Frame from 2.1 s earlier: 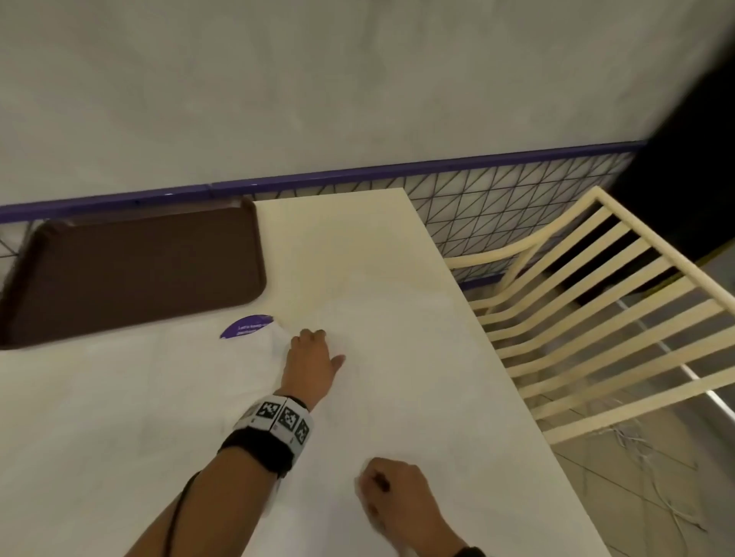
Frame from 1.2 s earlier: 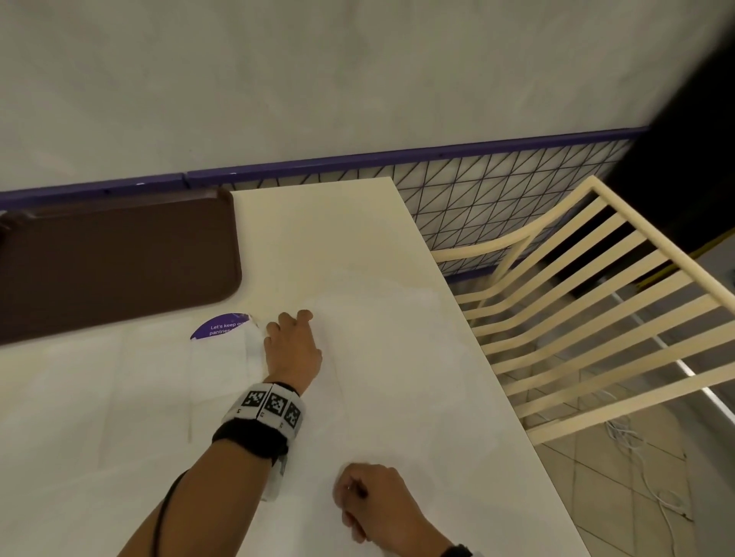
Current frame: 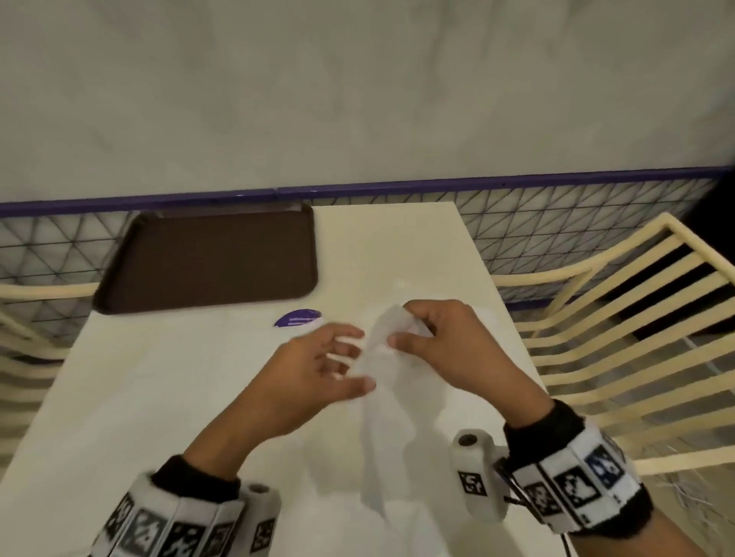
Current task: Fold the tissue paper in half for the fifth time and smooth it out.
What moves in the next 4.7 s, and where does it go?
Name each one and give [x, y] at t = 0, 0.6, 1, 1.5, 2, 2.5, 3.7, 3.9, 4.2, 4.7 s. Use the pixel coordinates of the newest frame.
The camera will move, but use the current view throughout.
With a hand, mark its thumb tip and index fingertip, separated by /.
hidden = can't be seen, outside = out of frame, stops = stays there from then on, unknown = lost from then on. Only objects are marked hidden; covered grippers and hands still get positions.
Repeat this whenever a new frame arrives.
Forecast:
white tissue paper sheet: [390, 408] [321, 462] [276, 451] [279, 510] [283, 486] [279, 491] [268, 486] [214, 532] outside outside
left hand: [374, 386]/[370, 345] [260, 523]/[261, 410] [181, 416]/[204, 399] outside [226, 485]/[215, 482] outside/[269, 502] [239, 482]/[222, 497] [192, 506]/[183, 518] outside outside
right hand: [390, 335]/[397, 344] [362, 368]/[353, 385] [360, 370]/[359, 370] [353, 544]/[340, 550] [348, 470]/[359, 460] outside/[286, 510] [310, 503]/[302, 444] [249, 501]/[246, 475] [160, 539]/[173, 531] outside

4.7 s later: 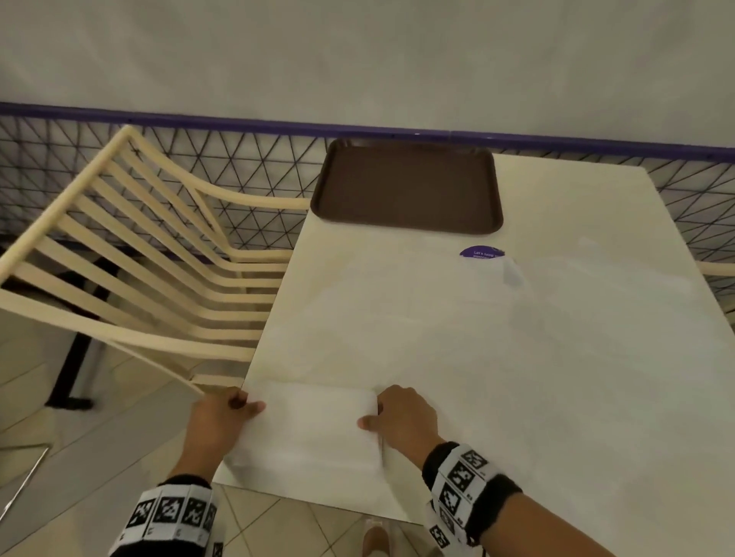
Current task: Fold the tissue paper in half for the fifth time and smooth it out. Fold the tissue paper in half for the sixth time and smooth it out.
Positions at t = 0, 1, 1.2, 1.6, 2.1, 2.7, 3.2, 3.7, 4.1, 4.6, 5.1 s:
white tissue paper sheet: hidden hidden hidden [613, 325] [627, 320] [635, 276] [543, 281] [515, 332] [501, 405] [484, 390] [477, 390]
left hand: [263, 400]/[250, 408] [558, 299]/[549, 287] [579, 290]/[553, 267] [585, 288]/[553, 289] [594, 281]/[564, 280] [627, 268]/[627, 255] [505, 291]/[499, 286] [452, 299]/[456, 302] [438, 442]/[458, 440] [431, 377]/[429, 373] [487, 477]/[488, 410]
right hand: [357, 419]/[384, 419] [639, 384]/[635, 360] [641, 366]/[642, 339] [614, 392]/[625, 362] [632, 367]/[630, 342] [665, 253]/[650, 230] [564, 265]/[589, 266] [607, 316]/[606, 312] [568, 470]/[570, 461] [540, 386]/[576, 393] [537, 384]/[561, 393]

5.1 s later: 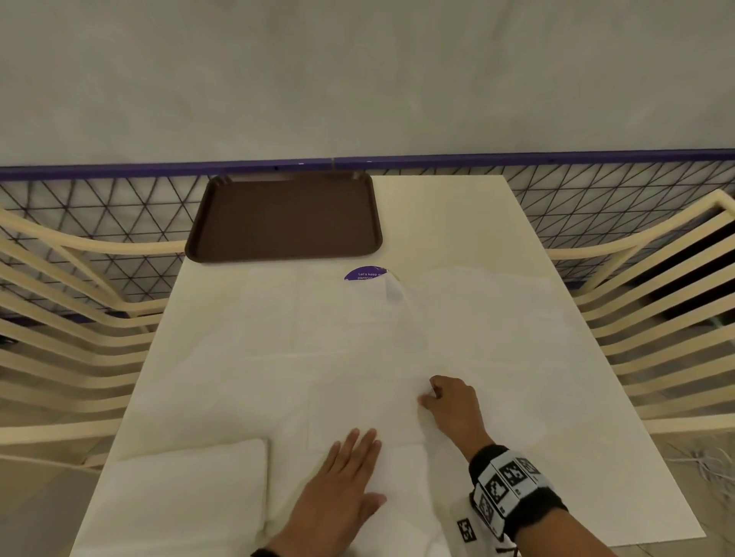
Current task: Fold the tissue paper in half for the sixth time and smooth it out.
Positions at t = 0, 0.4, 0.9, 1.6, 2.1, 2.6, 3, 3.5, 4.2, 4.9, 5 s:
white tissue paper sheet: [365, 413] [364, 412] [364, 410] [321, 421] [73, 516] [105, 519] [152, 491] stops
white tissue paper sheet: hidden hidden hidden hidden hidden hidden hidden [469, 341] [464, 333] [390, 353] [376, 350]
left hand: [379, 503]/[375, 433] [379, 491]/[373, 429] [327, 427]/[318, 424] [337, 401]/[339, 405] [109, 462]/[101, 481] [130, 488]/[115, 490] [214, 414]/[209, 392] [433, 343]/[438, 319] [461, 321]/[464, 316] [337, 309]/[339, 303] [320, 321]/[325, 315]
right hand: [421, 395]/[437, 400] [371, 466]/[373, 423] [424, 461]/[424, 422] [356, 403]/[345, 377] [248, 459]/[262, 454] [247, 485]/[265, 479] [380, 404]/[377, 409] [480, 402]/[478, 395] [453, 351]/[457, 332] [451, 308]/[446, 298] [447, 313]/[444, 308]

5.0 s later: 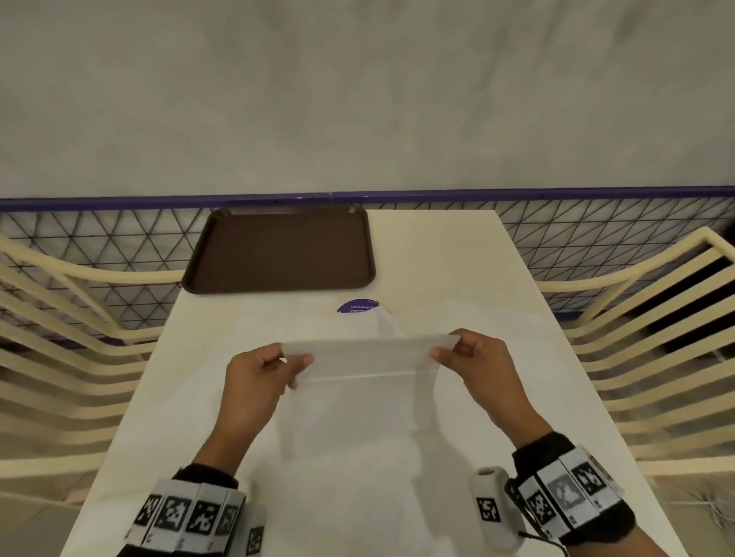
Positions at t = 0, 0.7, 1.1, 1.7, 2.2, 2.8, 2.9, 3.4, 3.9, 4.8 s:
white tissue paper sheet: [362, 388] [362, 451] [354, 443] [359, 449] [364, 443] [335, 436] [299, 437] [137, 534] [154, 532] hidden
left hand: [307, 359]/[312, 353] [297, 458]/[300, 464] [279, 451]/[300, 423] [306, 497]/[308, 454] [335, 454]/[324, 383] [317, 426]/[318, 427] [274, 424]/[266, 425] [95, 518]/[83, 517] [113, 536]/[92, 504] [357, 409]/[359, 396]
right hand: [433, 351]/[429, 347] [419, 447]/[436, 460] [428, 448]/[418, 411] [405, 497]/[411, 451] [418, 556]/[415, 510] [362, 423]/[360, 418] [345, 419]/[354, 419] [224, 503]/[239, 499] [236, 505]/[245, 499] [455, 439]/[452, 441]

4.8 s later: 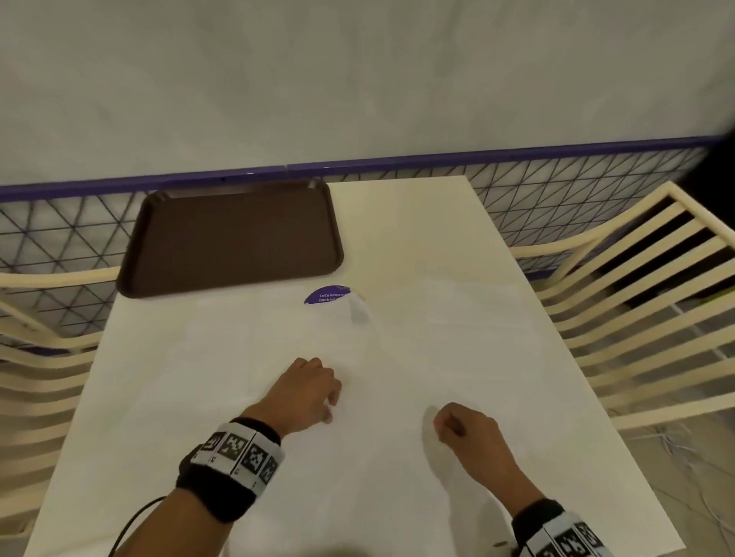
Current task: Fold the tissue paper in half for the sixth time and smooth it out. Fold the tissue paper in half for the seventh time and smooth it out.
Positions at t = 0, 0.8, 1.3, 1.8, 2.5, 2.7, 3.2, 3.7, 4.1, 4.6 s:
white tissue paper sheet: [367, 419] [324, 433] [334, 427] [360, 483] [352, 469] [348, 465] [350, 462] [354, 455] [318, 491] outside
left hand: [335, 411]/[336, 396] [263, 369]/[267, 367] [224, 452]/[249, 426] [300, 532]/[301, 534] [322, 506]/[328, 487] [348, 532]/[342, 476] [291, 495]/[297, 491] [313, 459]/[305, 463] [308, 480]/[311, 481] [200, 540]/[180, 508]
right hand: [441, 432]/[439, 436] [368, 433]/[373, 421] [436, 415]/[432, 409] [432, 502]/[427, 505] [411, 468]/[402, 434] [347, 530]/[351, 466] [405, 506]/[403, 461] [422, 553]/[405, 506] [325, 475]/[310, 391] [241, 524]/[242, 509]

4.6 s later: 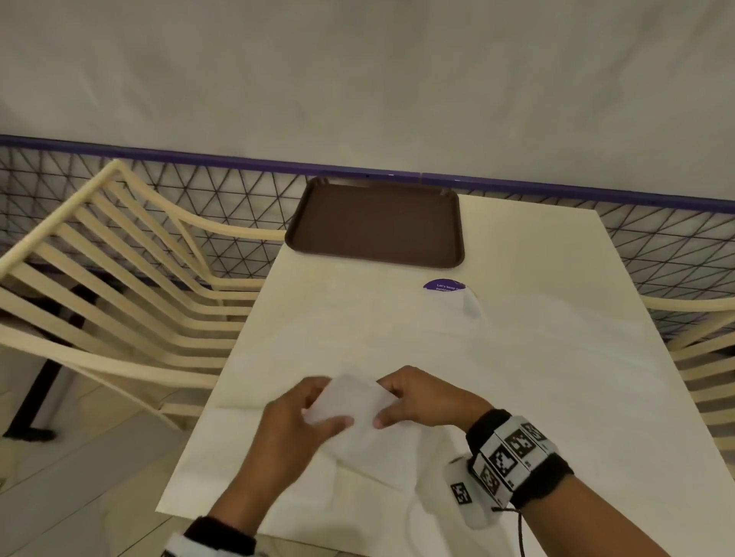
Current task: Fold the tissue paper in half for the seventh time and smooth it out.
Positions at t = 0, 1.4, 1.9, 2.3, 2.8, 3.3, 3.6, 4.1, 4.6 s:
white tissue paper sheet: [365, 427] [281, 412] stops
white tissue paper sheet: hidden hidden [426, 352] [426, 352] [432, 354] [438, 339] [434, 346] [461, 369] [459, 392]
left hand: [350, 418]/[343, 389] [299, 421]/[290, 414] [413, 355]/[412, 341] [418, 356]/[414, 350] [413, 365]/[413, 358] [440, 300]/[447, 305] [465, 331]/[453, 287] [427, 309]/[422, 314] [393, 433]/[420, 430]
right hand: [374, 424]/[373, 415] [367, 456]/[361, 453] [519, 410]/[521, 409] [490, 393]/[492, 392] [483, 406]/[485, 405] [419, 344]/[447, 297] [452, 321]/[448, 314] [539, 319]/[541, 323] [540, 452]/[542, 449]

